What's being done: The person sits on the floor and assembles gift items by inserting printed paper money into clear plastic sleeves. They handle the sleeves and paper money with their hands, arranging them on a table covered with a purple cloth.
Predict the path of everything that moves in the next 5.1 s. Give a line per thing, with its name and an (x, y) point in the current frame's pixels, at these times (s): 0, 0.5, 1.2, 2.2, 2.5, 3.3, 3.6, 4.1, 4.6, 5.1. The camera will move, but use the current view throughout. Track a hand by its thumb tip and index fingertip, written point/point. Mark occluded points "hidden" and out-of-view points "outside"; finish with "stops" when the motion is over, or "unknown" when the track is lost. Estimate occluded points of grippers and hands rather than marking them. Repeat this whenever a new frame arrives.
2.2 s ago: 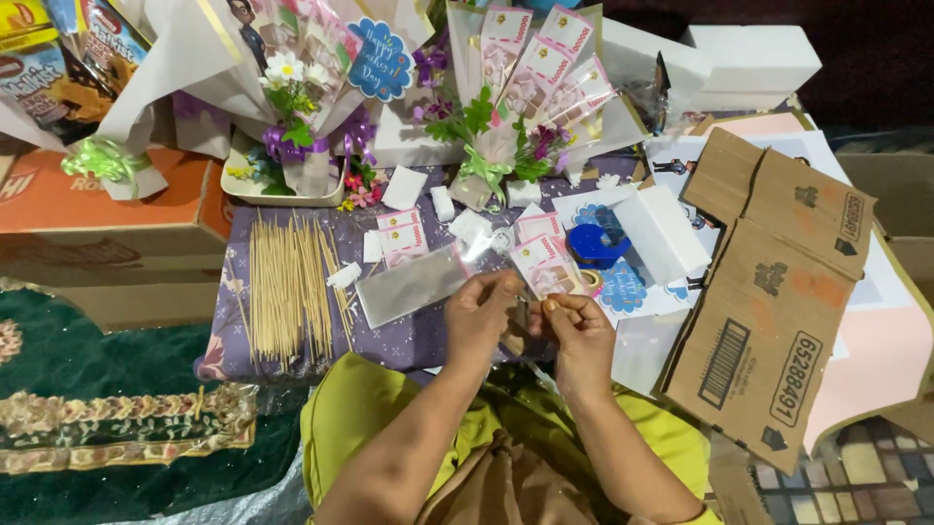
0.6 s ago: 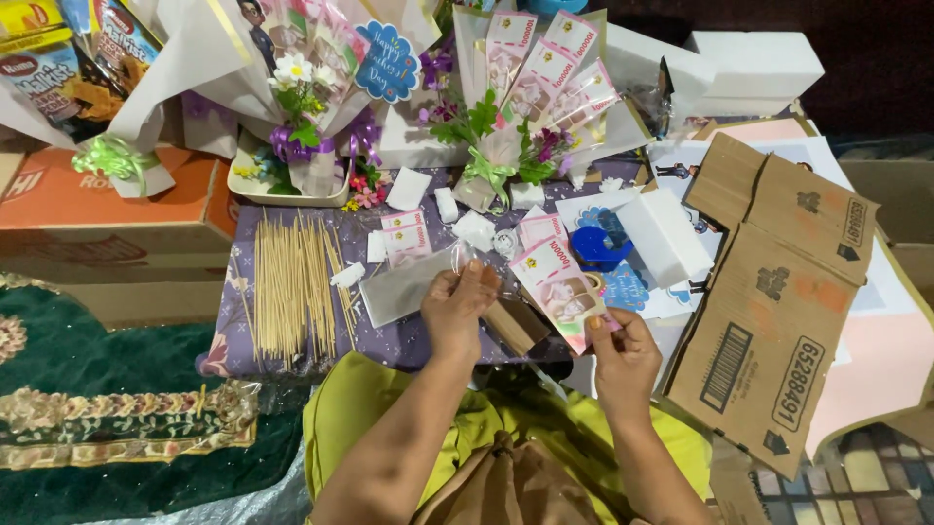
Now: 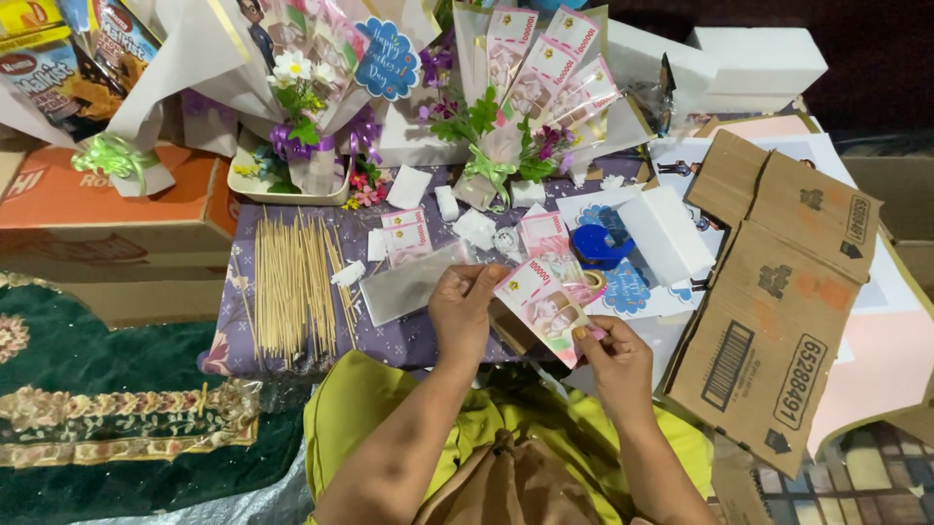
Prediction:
pink printed banknote: (544, 311) (569, 312) (579, 308) (535, 311) (514, 329) (560, 308) (581, 302) (542, 321) (545, 316) (540, 313)
clear plastic sleeve: (492, 265) (500, 271) (489, 253) (506, 265) (505, 260) (490, 265) (496, 269) (518, 286) (522, 284) (521, 278)
left hand: (499, 264)/(491, 272) (496, 265)/(491, 274) (469, 254)/(469, 270) (532, 301)/(520, 304) (505, 277)/(496, 282) (485, 265)/(480, 268) (475, 261)/(471, 267) (505, 276)/(497, 276) (534, 288)/(521, 276) (546, 301)/(528, 287)
right hand: (579, 331)/(581, 322) (601, 323)/(611, 320) (604, 321)/(604, 324) (576, 336)/(588, 300) (534, 362)/(539, 332) (575, 337)/(578, 323) (594, 333)/(600, 321) (558, 349)/(562, 327) (561, 340)/(572, 316) (553, 333)/(575, 297)

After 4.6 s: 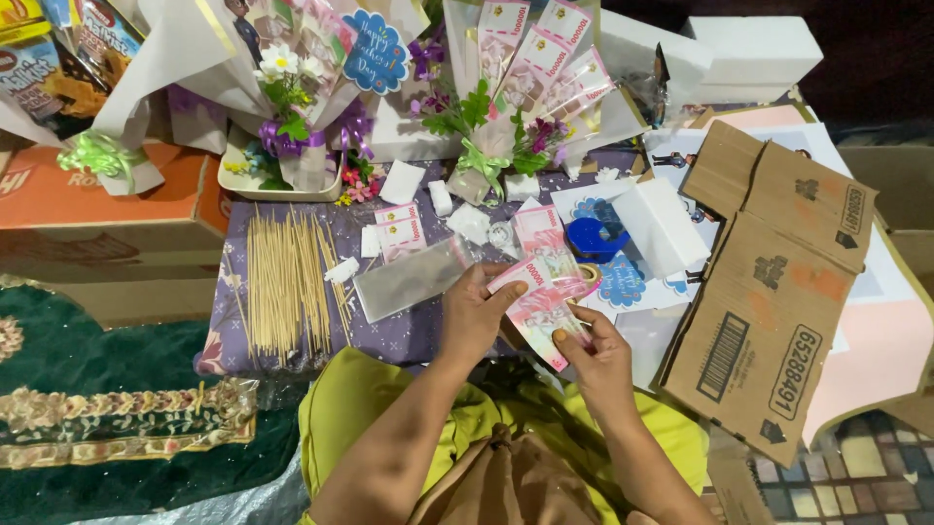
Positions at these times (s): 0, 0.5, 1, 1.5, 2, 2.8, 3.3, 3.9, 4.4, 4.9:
pink printed banknote: (541, 312) (536, 309) (559, 292) (566, 294) (560, 293) (535, 313) (529, 313) (534, 309) (520, 314) (566, 288)
clear plastic sleeve: (518, 280) (517, 274) (542, 251) (545, 228) (544, 249) (515, 282) (510, 283) (511, 277) (491, 274) (557, 262)
left hand: (529, 285)/(516, 272) (542, 297)/(523, 284) (536, 303)/(526, 269) (537, 315)/(535, 266) (535, 314)/(516, 245) (515, 283)/(509, 274) (522, 284)/(514, 269) (517, 284)/(492, 246) (502, 295)/(482, 225) (544, 311)/(538, 281)
right hand: (558, 336)/(569, 312) (549, 330)/(571, 293) (568, 318)/(594, 288) (573, 317)/(600, 288) (572, 321)/(601, 286) (553, 328)/(587, 286) (551, 332)/(578, 311) (557, 332)/(591, 302) (544, 335)/(570, 303) (584, 318)/(618, 299)

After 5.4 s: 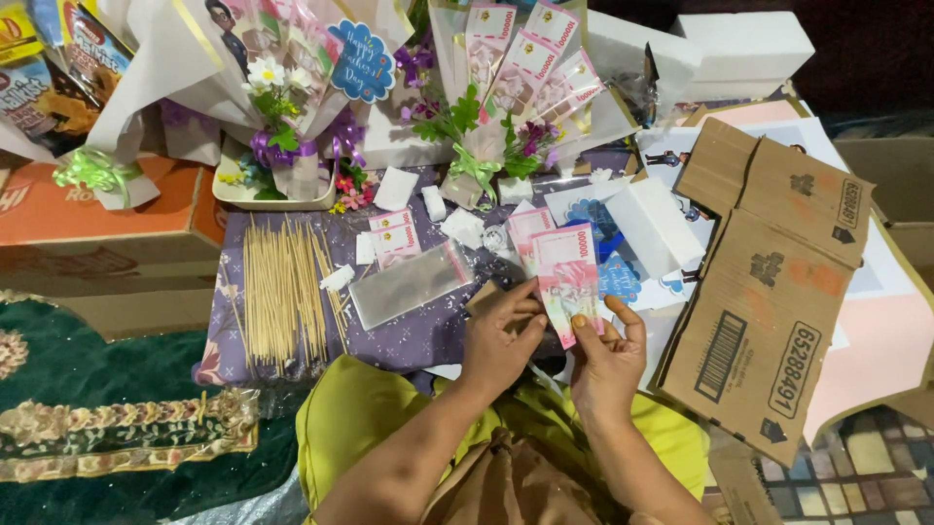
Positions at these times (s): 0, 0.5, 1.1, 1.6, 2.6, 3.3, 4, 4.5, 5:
pink printed banknote: (569, 283) (574, 286) (557, 272) (563, 272) (557, 270) (568, 264) (520, 276) (509, 275) (519, 288)
clear plastic sleeve: (565, 258) (574, 263) (554, 259) (561, 262) (555, 262) (567, 260) (519, 273) (509, 275) (519, 288)
left hand: (541, 323)/(536, 282) (540, 323)/(540, 280) (534, 316)/(532, 278) (535, 310)/(532, 276) (542, 321)/(540, 298) (550, 332)/(554, 295) (522, 301)/(527, 304) (501, 284)/(512, 283) (505, 290)/(516, 290)
right hand: (578, 319)/(613, 301) (577, 317)/(610, 299) (563, 319)/(597, 294) (574, 314)/(598, 308) (561, 302)/(619, 277) (568, 307)/(608, 274) (553, 324)/(586, 279) (543, 330)/(545, 315) (552, 328)/(552, 333)

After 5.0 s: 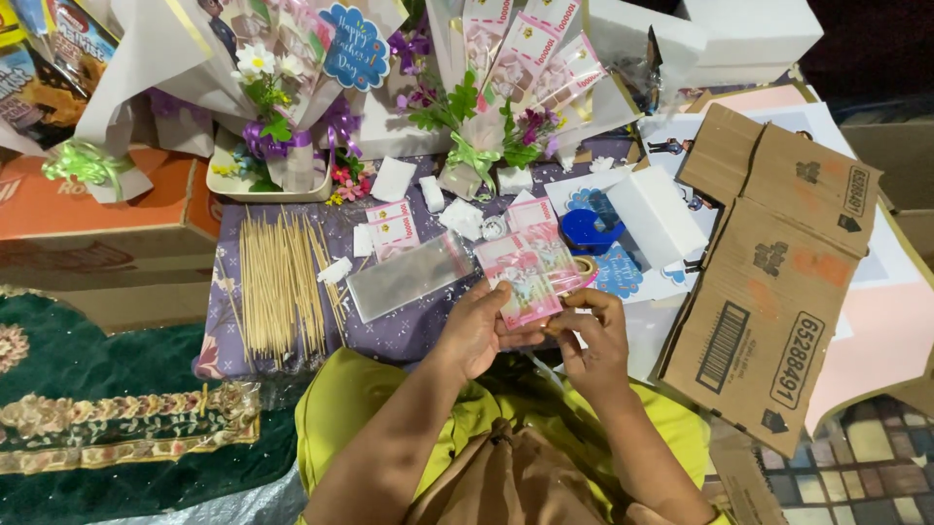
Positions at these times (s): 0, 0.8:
pink printed banknote: (518, 280) (469, 248)
clear plastic sleeve: (518, 280) (469, 248)
left hand: (504, 282)/(515, 282) (459, 250)/(470, 246)
right hand: (551, 320)/(551, 325) (533, 355)/(532, 363)

